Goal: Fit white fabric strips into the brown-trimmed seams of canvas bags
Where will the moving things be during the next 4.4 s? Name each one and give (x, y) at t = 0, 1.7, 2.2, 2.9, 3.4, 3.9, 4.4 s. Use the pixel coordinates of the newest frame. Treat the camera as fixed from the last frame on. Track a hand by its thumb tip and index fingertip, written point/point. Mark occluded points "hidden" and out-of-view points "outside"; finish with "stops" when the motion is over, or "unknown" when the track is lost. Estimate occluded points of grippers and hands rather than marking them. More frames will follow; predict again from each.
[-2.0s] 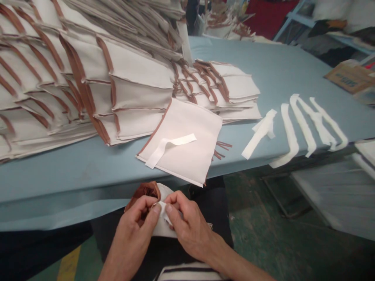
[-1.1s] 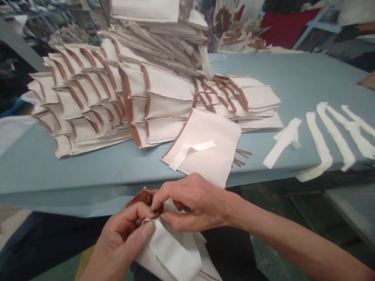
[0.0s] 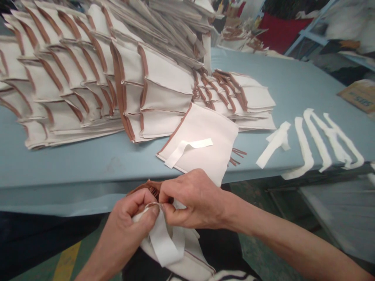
brown-trimmed canvas bag: (169, 238) (180, 232) (181, 232) (173, 224) stops
white fabric strip: (164, 240) (194, 251) (194, 251) (187, 253) (189, 257) (189, 266) (187, 260)
right hand: (168, 202)/(167, 207) (187, 224)/(185, 224) (182, 231)/(206, 223) (184, 220)/(191, 230) (183, 224)/(191, 234) (183, 234)/(193, 245) (186, 228)/(192, 234)

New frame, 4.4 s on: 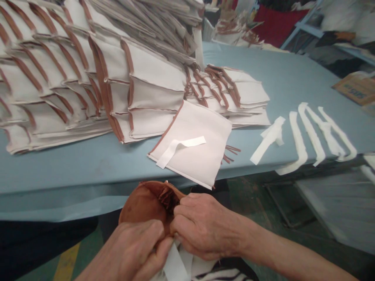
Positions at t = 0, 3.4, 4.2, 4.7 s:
brown-trimmed canvas bag: (159, 230) (155, 230) (162, 217) (167, 218)
white fabric strip: (175, 264) hidden (146, 269) (154, 265)
left hand: (166, 234)/(155, 263) (136, 196)/(154, 195) (155, 211)/(154, 206) (153, 215)/(147, 229)
right hand: (175, 230)/(181, 236) (166, 275)/(170, 265) (160, 242)/(168, 244) (159, 239)/(169, 244)

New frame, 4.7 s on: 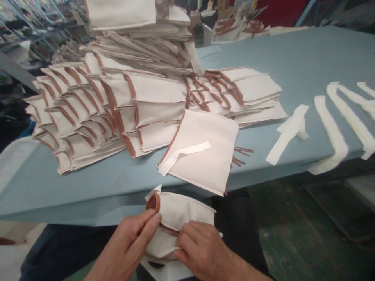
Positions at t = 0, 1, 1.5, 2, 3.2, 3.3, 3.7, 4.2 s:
brown-trimmed canvas bag: (176, 226) (172, 234) (175, 246) (171, 240) (180, 238) (181, 238) stops
right hand: (169, 248)/(181, 253) (189, 215)/(192, 219) (178, 229)/(182, 233) (181, 213)/(189, 222) (188, 213)/(196, 223) (188, 214)/(195, 222) (189, 209)/(195, 218) (189, 210)/(195, 219)

